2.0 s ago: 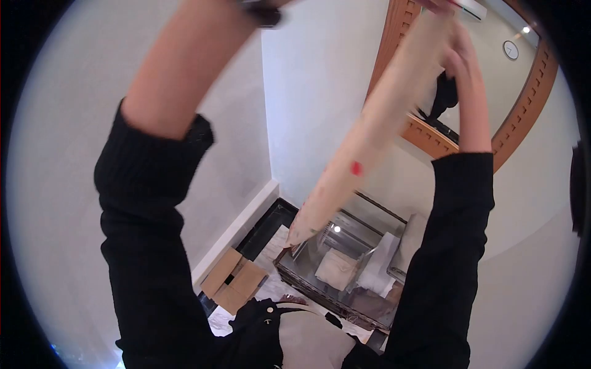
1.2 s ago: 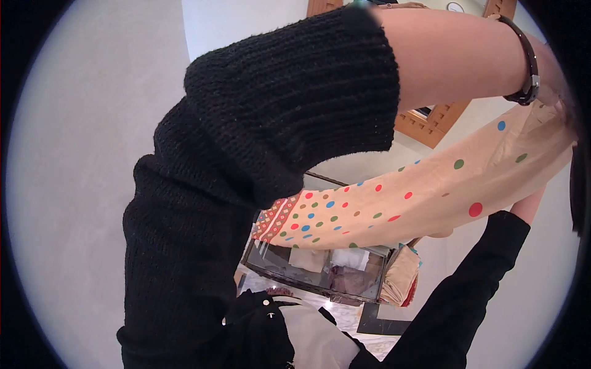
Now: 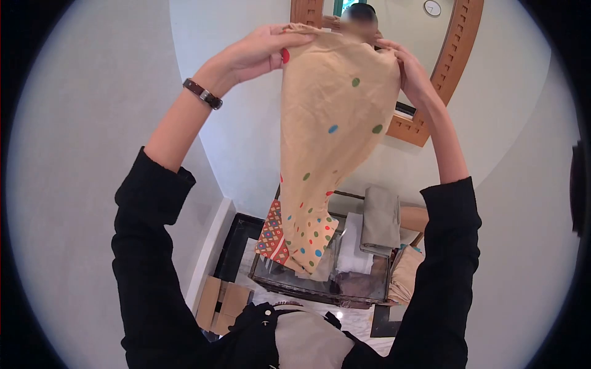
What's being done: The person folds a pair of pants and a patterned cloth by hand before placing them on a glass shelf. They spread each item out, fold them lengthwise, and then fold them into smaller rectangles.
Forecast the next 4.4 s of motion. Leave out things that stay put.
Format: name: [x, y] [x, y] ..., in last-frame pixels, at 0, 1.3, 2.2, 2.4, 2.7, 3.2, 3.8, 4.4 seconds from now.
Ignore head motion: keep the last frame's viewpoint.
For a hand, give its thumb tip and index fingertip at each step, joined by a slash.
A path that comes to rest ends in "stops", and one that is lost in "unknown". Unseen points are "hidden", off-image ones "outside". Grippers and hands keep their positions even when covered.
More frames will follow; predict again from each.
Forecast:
beige polka-dot pants: [319, 152] [320, 185] [203, 136] [175, 127] [166, 109] [181, 132] [348, 161] [411, 247]
left hand: [310, 36]/[317, 39] [330, 103]/[323, 62] [122, 39]/[136, 27] [107, 5]/outside [117, 10]/[122, 5] [140, 36]/[148, 33] [422, 60]/[422, 72] [526, 199]/[523, 195]
right hand: [393, 44]/[378, 41] [327, 53]/[314, 57] outside/[203, 0] outside outside outside/[209, 15] [422, 34]/[408, 32] [537, 173]/[531, 171]

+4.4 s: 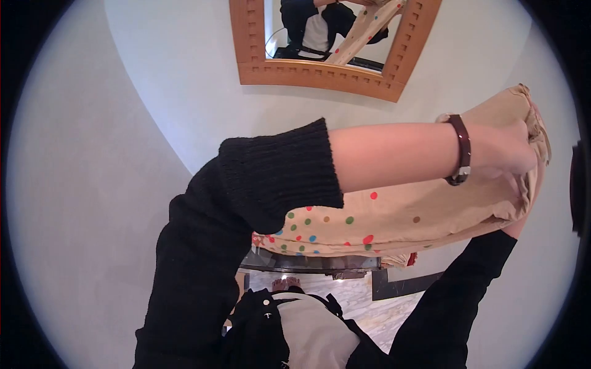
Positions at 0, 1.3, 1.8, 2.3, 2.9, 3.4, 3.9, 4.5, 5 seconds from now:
beige polka-dot pants: [388, 217] [390, 219] [385, 237] [347, 233] [272, 233] [294, 234] [300, 236] [304, 230] [300, 221]
left hand: [520, 160]/[515, 154] [510, 228]/[509, 226] [501, 244]/[499, 238] [344, 230]/[351, 203] [213, 221]/[214, 214] [232, 239]/[237, 238] [234, 237]/[237, 238] [232, 240]/[229, 237] [313, 225]/[315, 221]
right hand: [529, 126]/[521, 124] [528, 187]/[522, 190] [523, 196]/[518, 198] [395, 130]/[395, 114] [234, 180]/[241, 167] [316, 235]/[316, 222] [350, 247]/[356, 249] [376, 229]/[380, 227] [351, 217]/[354, 208]

